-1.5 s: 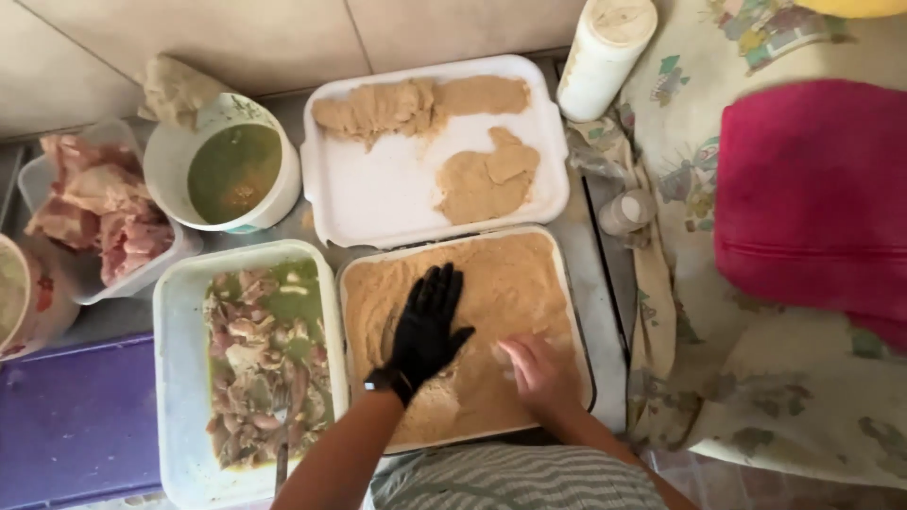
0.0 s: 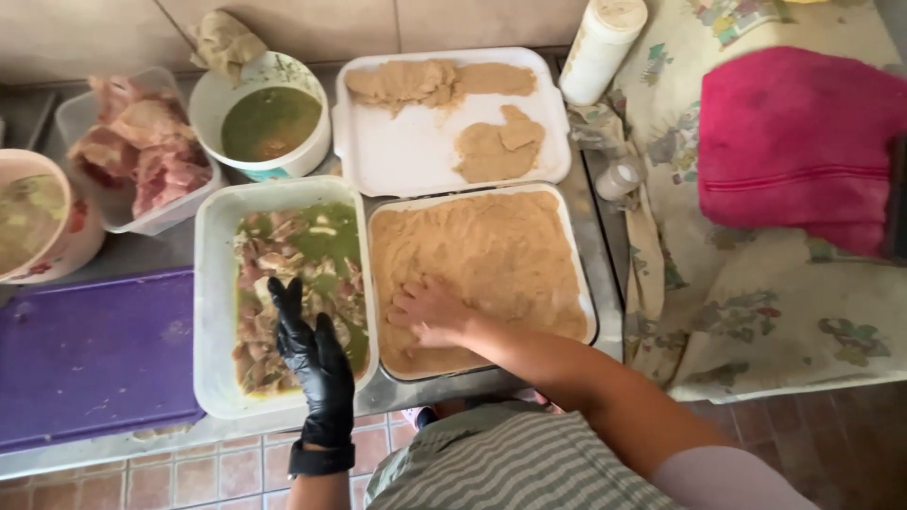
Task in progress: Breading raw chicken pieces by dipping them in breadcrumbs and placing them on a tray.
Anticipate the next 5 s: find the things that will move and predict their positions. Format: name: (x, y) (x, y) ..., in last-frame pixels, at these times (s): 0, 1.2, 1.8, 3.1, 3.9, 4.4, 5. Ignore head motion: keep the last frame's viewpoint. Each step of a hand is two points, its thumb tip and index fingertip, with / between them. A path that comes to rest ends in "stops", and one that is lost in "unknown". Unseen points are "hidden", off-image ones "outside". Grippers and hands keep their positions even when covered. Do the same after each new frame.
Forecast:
small breaded chicken piece: hidden hidden hidden (437, 289) hidden hidden (496, 280)
left hand: (321, 313)/(270, 281) (547, 286)/(550, 245) (468, 250)/(445, 215) (378, 295)/(353, 261) (516, 266)/(510, 216) (532, 316)/(534, 258) (490, 287)/(475, 237)
right hand: (404, 347)/(395, 319) (570, 298)/(560, 279) (497, 337)/(493, 299) (391, 279)/(399, 279) (542, 303)/(538, 279) (543, 302)/(538, 280) (503, 273)/(503, 255)

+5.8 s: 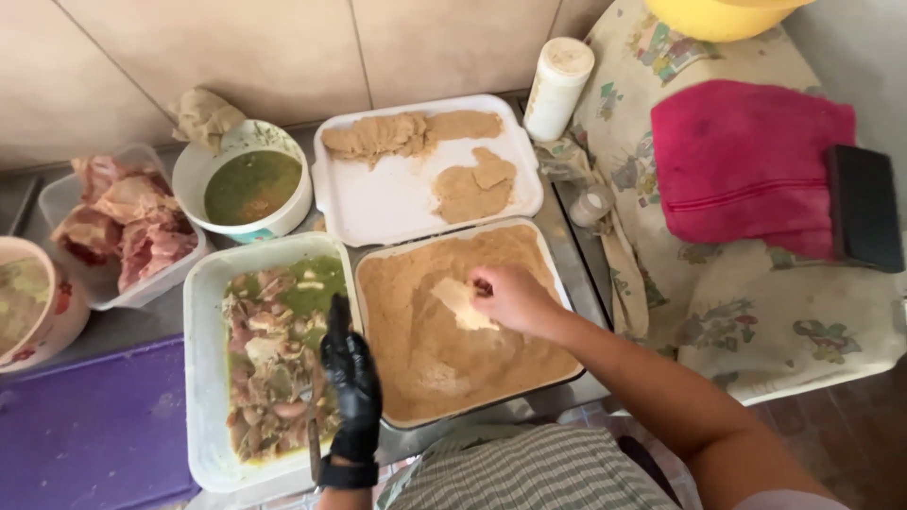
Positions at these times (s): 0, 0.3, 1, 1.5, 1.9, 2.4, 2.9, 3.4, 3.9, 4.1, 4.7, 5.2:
metal fork with a brown handle: (313, 425) hidden hidden hidden (289, 376) (238, 379) (235, 391) (252, 369) (260, 362) (264, 359) (273, 352) (230, 383)
small breaded chicken piece: (462, 302) (475, 236) (466, 197) (456, 191) stops
larger chicken fillet: hidden hidden hidden (299, 373) (305, 340) (252, 323) (257, 337) (266, 320) (296, 280) (304, 307) (296, 311) (263, 339)
left hand: (354, 330)/(338, 304) (310, 345)/(285, 323) (291, 440)/(295, 442) (292, 402)/(298, 409) (285, 373)/(283, 373) (236, 393)/(233, 384) (229, 418)/(244, 406) (255, 379)/(259, 371) (303, 306)/(306, 312) (319, 329)/(319, 319) (275, 384)/(274, 364) (231, 410)/(237, 395)
right hand: (475, 302)/(468, 290) (486, 233)/(485, 233) (485, 217)/(488, 196) (472, 296)/(464, 280) (454, 326)/(445, 317) (413, 346)/(403, 337) (436, 345)/(432, 349) (416, 316)/(405, 287) (415, 312)/(405, 285) (414, 311)/(404, 285) (411, 368)/(403, 348) (411, 330)/(394, 295)

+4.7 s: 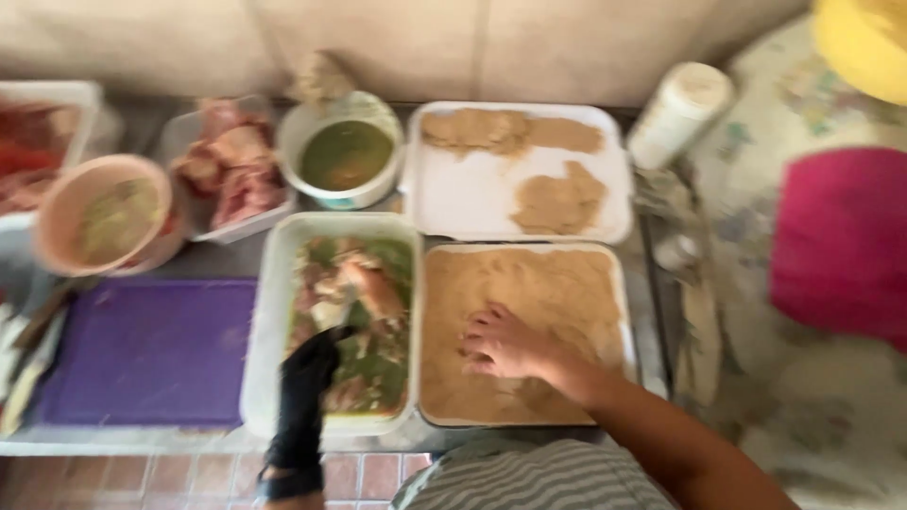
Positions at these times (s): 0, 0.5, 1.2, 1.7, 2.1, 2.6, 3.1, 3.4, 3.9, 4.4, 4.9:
metal fork with a brown handle: (344, 322) (298, 345) (293, 355) (302, 348) (348, 344) (373, 334) (420, 311) (444, 359) (459, 355) (436, 331) (347, 342)
larger chicken fillet: (370, 286) (339, 308) (336, 310) (331, 309) (374, 307) (400, 299) (458, 278) (492, 310) (488, 306) (497, 310) (508, 330)
left hand: (337, 351)/(340, 331) (299, 369)/(306, 355) (295, 377)/(305, 360) (298, 378)/(296, 363) (344, 366)/(344, 353) (370, 361)/(375, 346) (422, 340)/(428, 325) (435, 386)/(444, 377) (434, 394)/(454, 358) (422, 371)/(437, 339) (357, 375)/(359, 348)
right hand: (464, 370)/(460, 348) (475, 334)/(466, 295) (495, 363)/(488, 314) (512, 356)/(507, 322) (503, 368)/(500, 316) (493, 377)/(488, 326) (542, 315)/(539, 313) (526, 287)/(530, 295) (507, 296)/(528, 298) (532, 295)/(529, 285) (545, 337)/(577, 299)

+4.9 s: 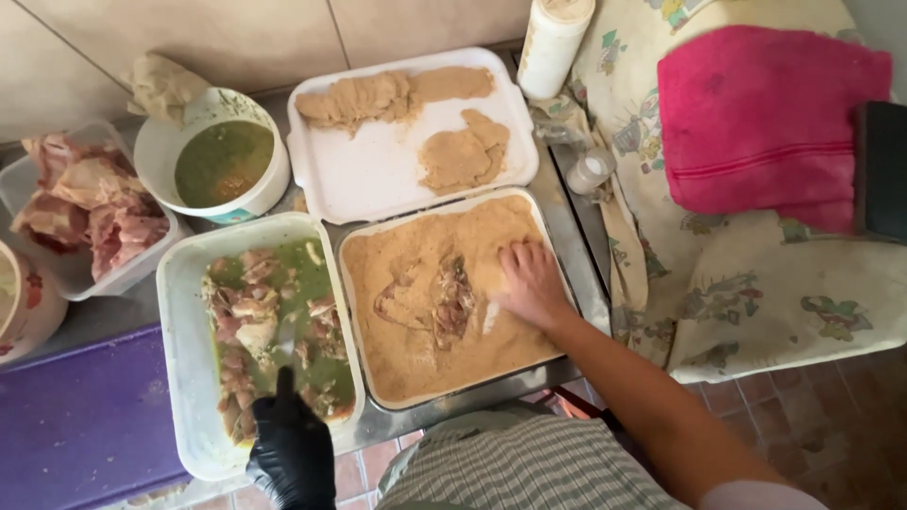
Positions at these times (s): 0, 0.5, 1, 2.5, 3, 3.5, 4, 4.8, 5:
metal fork with a brown handle: (285, 363) (305, 383) (303, 390) stops
larger chicken fillet: (442, 300) (442, 300) hidden (464, 300) (443, 318) (453, 319) (455, 309) (458, 292) (459, 288)
left hand: (298, 396)/(292, 368) (314, 398)/(290, 389) (486, 273)/(476, 234) (404, 317)/(381, 283) (385, 336)/(364, 299) (431, 298)/(426, 263) (499, 296)/(491, 242) (494, 315)/(473, 260) (441, 284)/(424, 245)
right hand: (483, 296)/(503, 251) (501, 245)/(491, 221) (493, 283)/(500, 247) (461, 301)/(460, 280) (450, 371)/(438, 310) (451, 304)/(449, 290) (530, 329)/(517, 307) (490, 258)/(490, 246) (450, 274)/(463, 257)

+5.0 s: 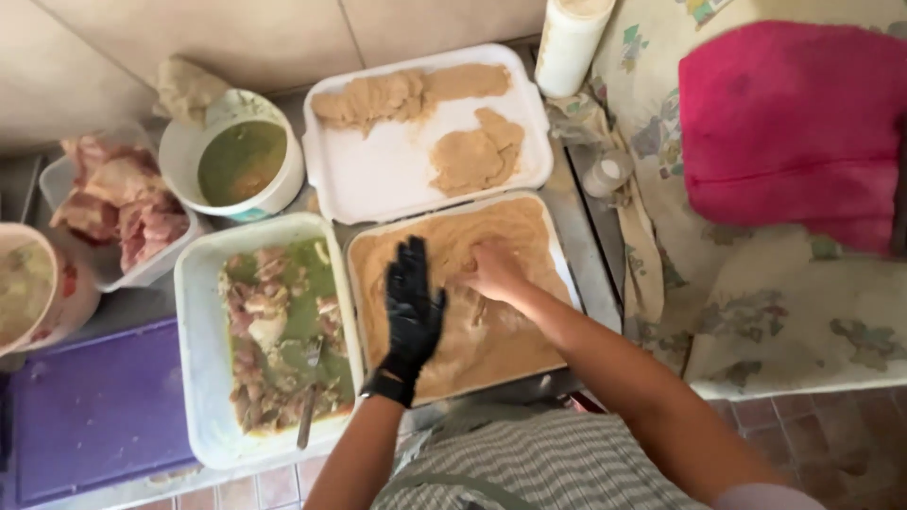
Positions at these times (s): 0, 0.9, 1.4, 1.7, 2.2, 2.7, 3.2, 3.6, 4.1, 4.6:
larger chicken fillet: (465, 293) (481, 307) hidden hidden hidden hidden hidden hidden (485, 287) (454, 325)
left hand: (444, 291)/(427, 251) (340, 335)/(327, 293) (430, 292)/(424, 255) (518, 247)/(523, 216) (532, 262)/(528, 223) (533, 277)/(526, 232) (537, 300)/(542, 257) (524, 294)/(507, 240) (443, 292)/(442, 257) (385, 340)/(374, 298)
right hand: (457, 279)/(472, 262) (408, 401)/(384, 384) (467, 297)/(468, 301) (524, 309)/(513, 276) (547, 324)/(537, 302) (548, 318)/(540, 300) (551, 319)/(537, 299) (546, 307)/(538, 284) (489, 287)/(487, 267) (463, 338)/(454, 326)

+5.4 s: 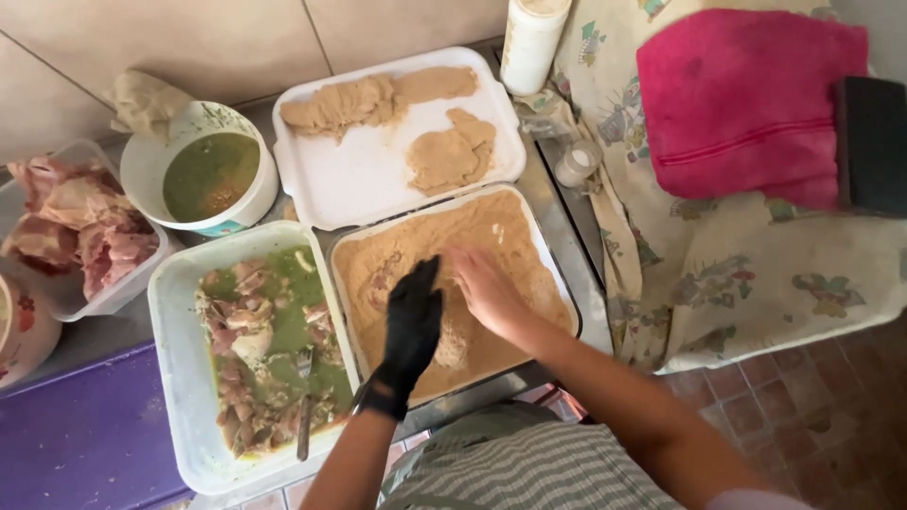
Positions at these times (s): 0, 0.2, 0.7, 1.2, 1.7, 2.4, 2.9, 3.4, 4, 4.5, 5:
larger chicken fillet: (448, 329) (448, 329) (448, 329) hidden hidden hidden hidden (461, 305) (474, 294) (446, 310) (446, 310)
left hand: (439, 291)/(441, 262) (482, 269)/(481, 239) (494, 281)/(487, 237) (509, 322)/(490, 263) (517, 276)/(501, 222) (500, 287)/(491, 226) (511, 331)/(512, 265) (426, 286)/(403, 249) (333, 323)/(313, 291) (288, 346)/(258, 323) (257, 369)/(240, 344)
right hand: (454, 281)/(448, 268) (507, 306)/(498, 280) (523, 313)/(512, 292) (522, 312)/(512, 296) (519, 323)/(509, 298) (520, 318)/(512, 293) (519, 313)/(515, 285) (459, 280)/(472, 254) (481, 281)/(476, 257) (518, 300)/(534, 288) (447, 274)/(462, 268)

